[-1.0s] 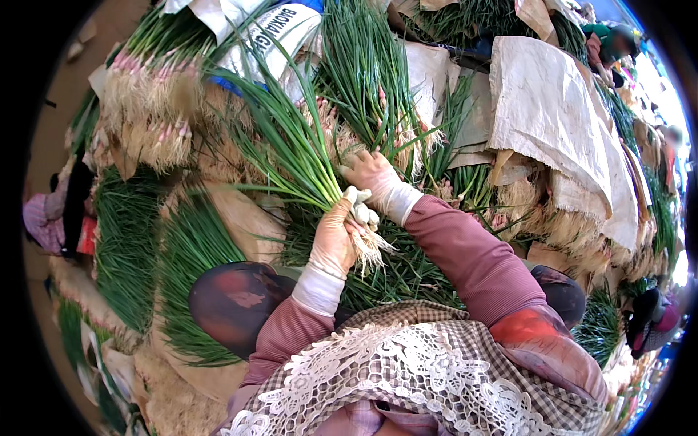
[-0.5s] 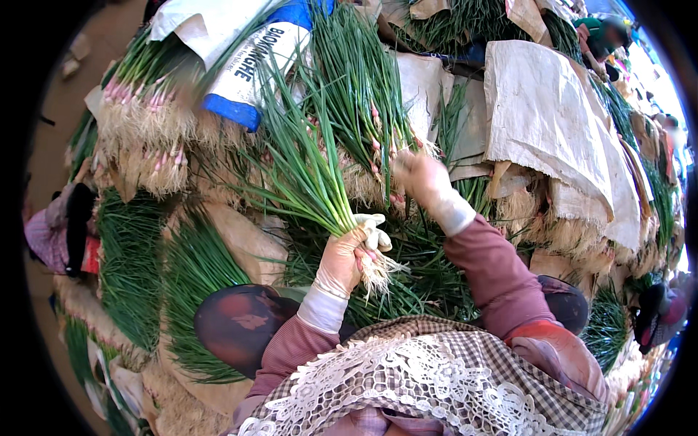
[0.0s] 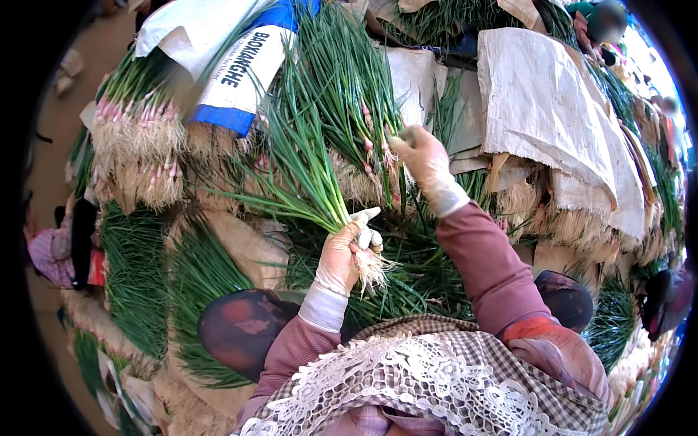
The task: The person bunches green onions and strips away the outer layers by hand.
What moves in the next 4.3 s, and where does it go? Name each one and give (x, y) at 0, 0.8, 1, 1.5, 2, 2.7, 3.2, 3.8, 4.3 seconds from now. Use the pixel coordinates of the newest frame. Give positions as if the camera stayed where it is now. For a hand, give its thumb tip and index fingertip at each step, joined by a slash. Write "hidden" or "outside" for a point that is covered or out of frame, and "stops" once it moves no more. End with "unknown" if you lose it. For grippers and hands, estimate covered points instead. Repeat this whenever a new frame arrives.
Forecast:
bunch of green onions: (316, 185) (302, 197) (310, 195) (315, 190) (303, 192) (324, 195) (326, 195) (324, 202) (326, 196)
left hand: (360, 219)/(377, 218) (345, 220)/(358, 218) (346, 214)/(355, 211) (341, 217)/(353, 223) (331, 209)/(347, 203) (360, 221)/(370, 221) (364, 220)/(375, 218) (362, 227)/(367, 229) (357, 228)/(370, 225)
right hand: (395, 146)/(405, 141) (389, 156)/(392, 159) (366, 194)/(370, 192) (353, 229)/(358, 220) (372, 170)/(373, 177) (358, 188)/(367, 190) (398, 165)/(383, 166) (375, 182)/(380, 178) (374, 145)/(382, 139)

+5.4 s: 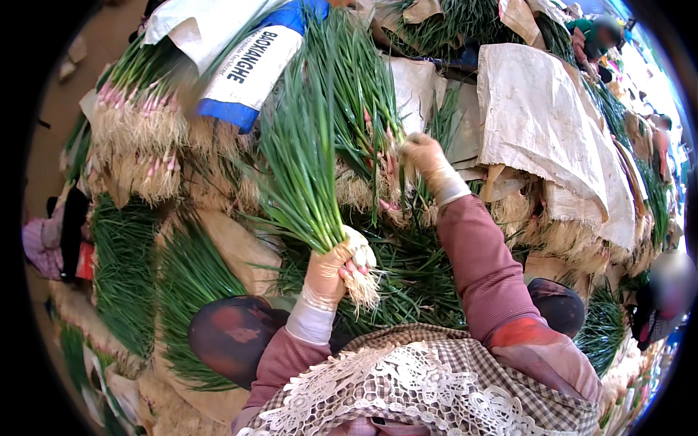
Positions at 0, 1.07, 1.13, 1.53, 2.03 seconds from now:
bunch of green onions: (309, 191) (278, 197) (274, 197) (259, 205) (282, 203)
left hand: (351, 235)/(357, 243) (313, 222)/(313, 231) (308, 224)/(308, 231) (286, 230)/(290, 231) (308, 226)/(312, 233)
right hand: (400, 149)/(401, 151) (414, 144)/(427, 138) (418, 141)/(428, 137) (308, 210)/(310, 214) (369, 121)/(373, 117)

